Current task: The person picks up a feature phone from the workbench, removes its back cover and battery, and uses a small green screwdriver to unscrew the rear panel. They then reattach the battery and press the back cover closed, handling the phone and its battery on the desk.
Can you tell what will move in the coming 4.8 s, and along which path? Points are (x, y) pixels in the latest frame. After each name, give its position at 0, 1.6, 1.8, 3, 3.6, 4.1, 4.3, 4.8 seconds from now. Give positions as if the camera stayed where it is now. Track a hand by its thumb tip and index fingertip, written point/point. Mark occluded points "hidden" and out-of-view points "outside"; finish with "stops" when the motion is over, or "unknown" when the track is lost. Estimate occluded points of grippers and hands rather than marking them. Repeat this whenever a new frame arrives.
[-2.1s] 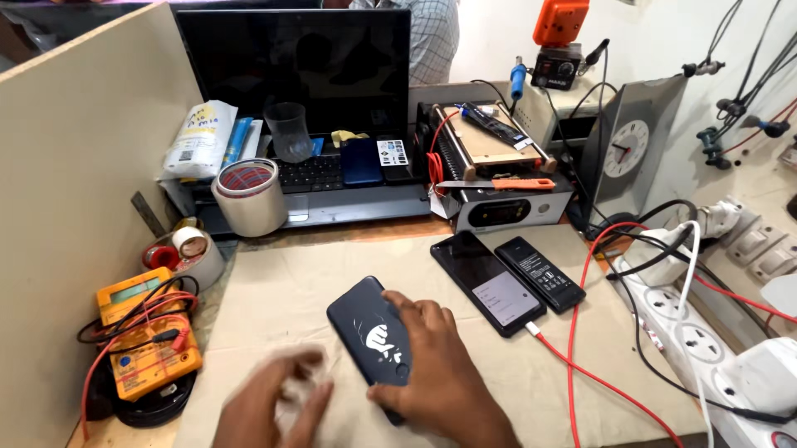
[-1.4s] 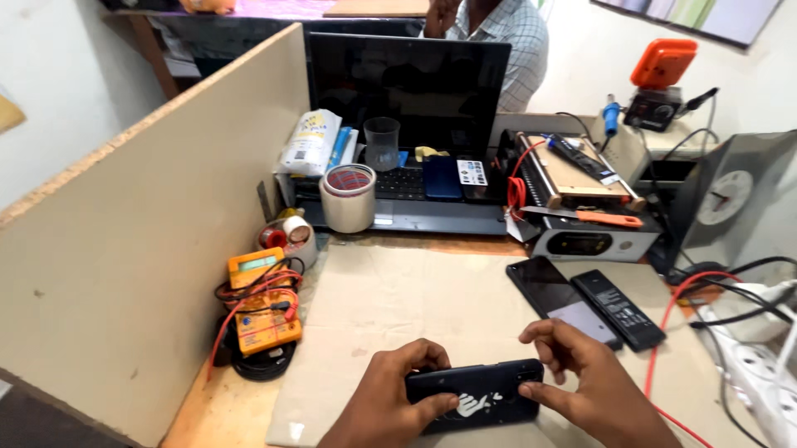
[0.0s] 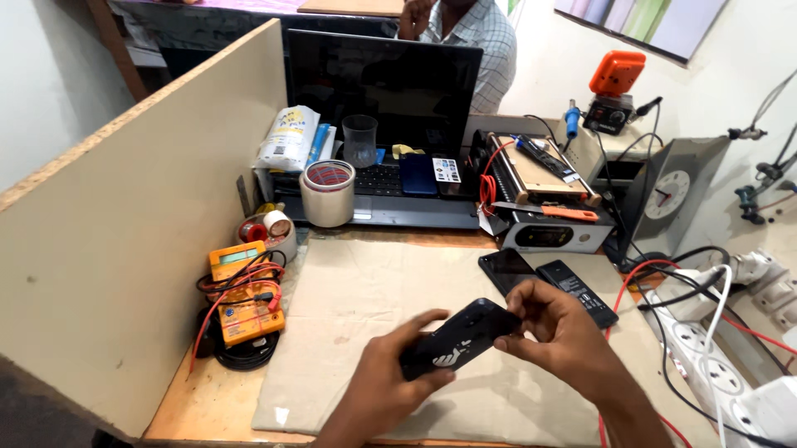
dark smartphone with white finger-heart design: (458, 341) (567, 292) (576, 293) stops
black feature phone: (578, 291) (637, 320) (462, 303) (395, 323) (397, 321) (406, 320) (396, 316) (393, 319)
flat black phone battery: (587, 299) (632, 331) (458, 318) (402, 333) (411, 337) (422, 349) (426, 361) (464, 290)
left hand: (447, 370)/(441, 333) (564, 262)/(556, 262) (456, 300)/(470, 288) (361, 305)/(413, 314) (370, 298)/(412, 310) (381, 302)/(416, 317) (371, 296)/(410, 313) (363, 299)/(408, 304)
right hand: (496, 347)/(509, 313) (653, 314)/(628, 304) (494, 319)/(503, 298) (637, 283)/(631, 276) (442, 322)/(426, 302) (442, 332)/(431, 310) (432, 358)/(430, 343) (462, 278)/(474, 253)

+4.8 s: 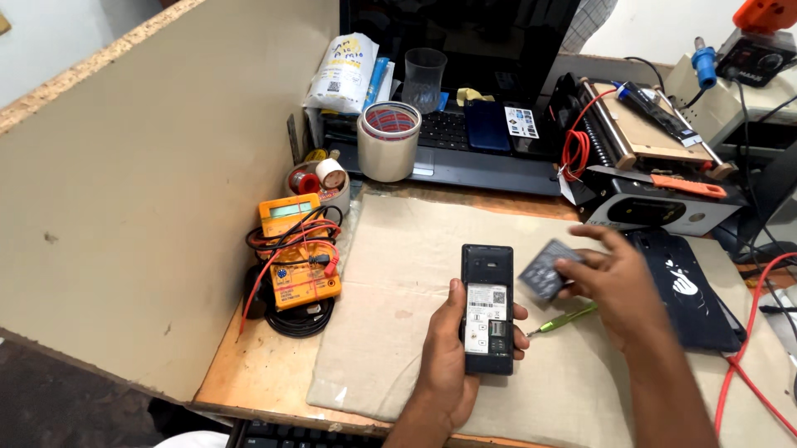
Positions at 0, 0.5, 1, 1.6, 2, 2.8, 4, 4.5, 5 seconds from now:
black feature phone: (487, 309) (481, 306) (483, 326) (469, 339) (460, 344) (460, 335) (457, 336) (447, 337) (455, 337)
flat black phone battery: (548, 270) (528, 277) stops
small green screwdriver: (563, 320) (563, 320) (563, 320) (519, 281) (380, 256) (340, 304) (297, 315) (260, 303) (219, 287)
left hand: (449, 281)/(504, 290) (443, 283)/(496, 288) (435, 300)/(451, 278) (411, 358)/(403, 276) (407, 360)/(394, 276) (388, 359)/(376, 273) (383, 363)/(371, 283) stops
right hand: (564, 260)/(578, 230) (542, 342)/(532, 338) (526, 335)/(514, 318) (567, 306)/(592, 272) (467, 333)/(474, 279) (445, 347)/(482, 359) (436, 344)/(476, 350) (426, 353)/(428, 331) (416, 333)/(403, 305)

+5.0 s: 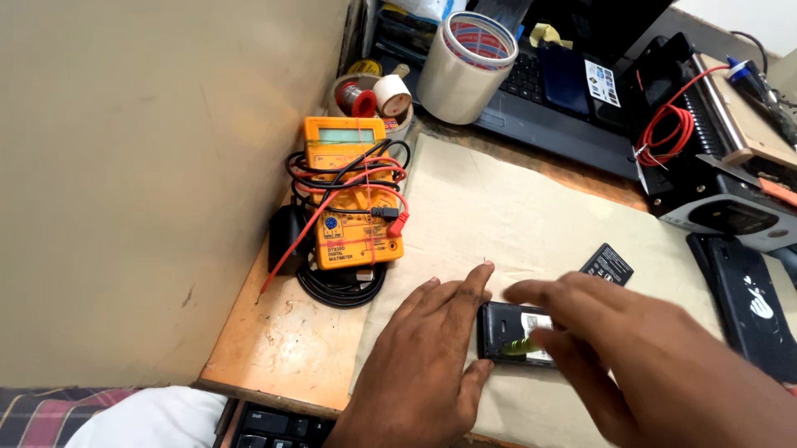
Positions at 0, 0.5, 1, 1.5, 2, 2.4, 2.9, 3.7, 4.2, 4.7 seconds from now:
black feature phone: (533, 335) (543, 337) (546, 339) (546, 339) (549, 339) (543, 337) (547, 335) (545, 339) (552, 337) (576, 349)
small green screwdriver: (523, 346) (582, 294) (621, 278) (687, 296) (568, 277) (541, 288) (530, 286) (534, 281) (538, 287) (601, 320)
left hand: (487, 370)/(481, 262) (486, 372)/(475, 258) (482, 319)/(483, 309) (494, 261)/(489, 235) (518, 373)/(485, 238) (511, 372)/(476, 238) (505, 367)/(469, 233) (505, 368)/(466, 230) (506, 370)/(471, 240) (507, 332)/(498, 329)
right hand: (542, 345)/(512, 298) (577, 311)/(558, 263) (623, 279)/(627, 236) (693, 298)/(690, 249) (574, 279)/(564, 233) (552, 282)/(571, 284) (543, 304)/(548, 286) (533, 305)/(544, 282) (561, 295)/(533, 272) (632, 324)/(631, 306)

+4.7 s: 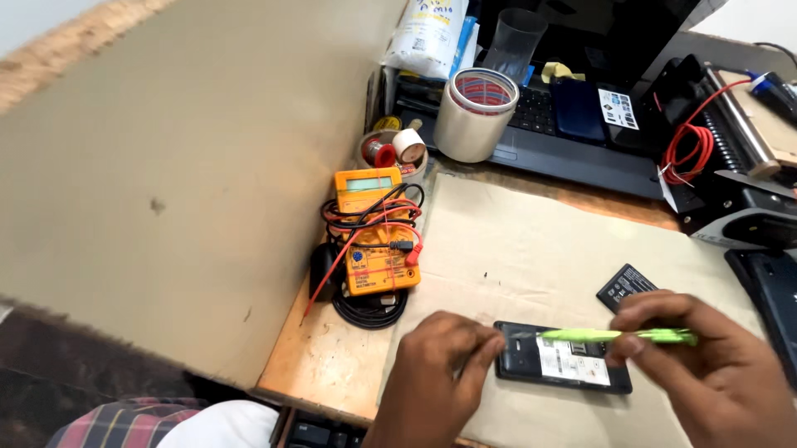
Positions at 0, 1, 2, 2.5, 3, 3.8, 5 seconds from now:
small green screwdriver: (604, 336) (679, 344) (651, 416) (638, 413) (605, 386) stops
left hand: (500, 343)/(495, 342) (529, 398)/(531, 310) (531, 389)/(524, 312) (530, 391)/(523, 310) (525, 392)/(518, 307) (527, 393)/(517, 310) (525, 395)/(516, 317)
right hand: (632, 339)/(632, 321) (698, 329)/(699, 302) (659, 412)/(664, 409) (642, 409)/(644, 392) (620, 392)/(653, 402) (638, 404)/(694, 432) (642, 415)/(699, 436)

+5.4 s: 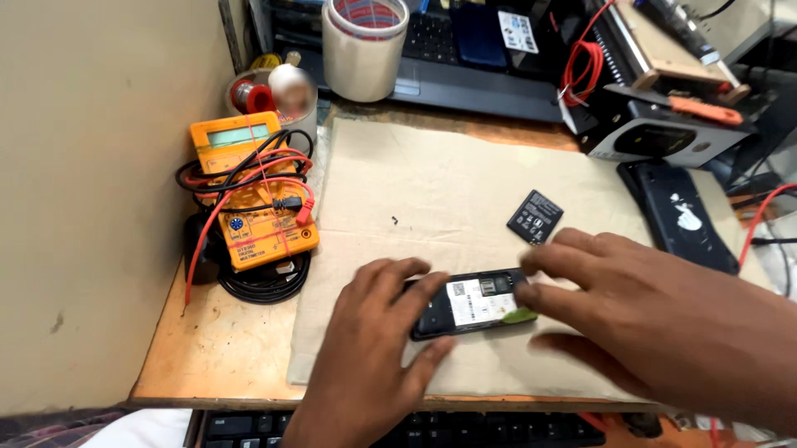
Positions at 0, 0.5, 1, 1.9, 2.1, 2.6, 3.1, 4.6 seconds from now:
black feature phone: (473, 302) (494, 329) (494, 329) (494, 329) (492, 321) (505, 328) (513, 318) (499, 327)
small green screwdriver: (519, 315) (561, 332) (550, 333) (519, 327) (525, 337) (556, 341) (553, 374) (591, 348)
left hand: (454, 343)/(444, 274) (542, 359)/(561, 336) (544, 362)/(549, 332) (505, 386)/(494, 251) (483, 364)/(471, 255) (499, 362)/(502, 268) (507, 338)/(491, 304) (487, 326)/(478, 297)
right hand: (547, 354)/(524, 296) (751, 304)/(674, 234) (557, 305)/(608, 339) (538, 325)/(566, 328) (550, 343)/(586, 355) (548, 361)/(566, 367) (561, 380)/(553, 375) (594, 360)/(593, 345)

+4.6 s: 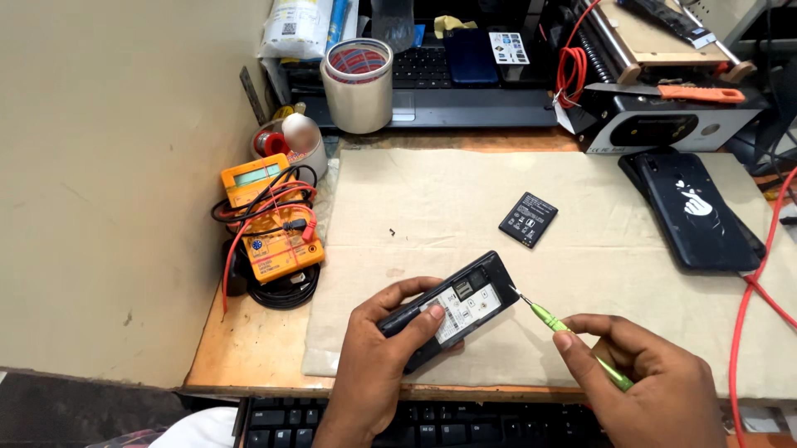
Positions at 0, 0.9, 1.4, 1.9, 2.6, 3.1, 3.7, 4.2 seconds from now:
black feature phone: (451, 311) (301, 358) (305, 392) (309, 418) (452, 342) (445, 326) (427, 314) (412, 321)
small green screwdriver: (567, 333) (467, 320) hidden hidden hidden (564, 320) (533, 357) (494, 359)
left hand: (442, 311)/(443, 289) (274, 370)/(281, 338) unknown
right hand: (566, 344)/(572, 332) (499, 329)/(488, 334) (425, 336)/(440, 332) (443, 341)/(458, 332) (742, 265)/(752, 246) (566, 343)/(568, 319) (522, 373)/(534, 358) (497, 365)/(539, 371)

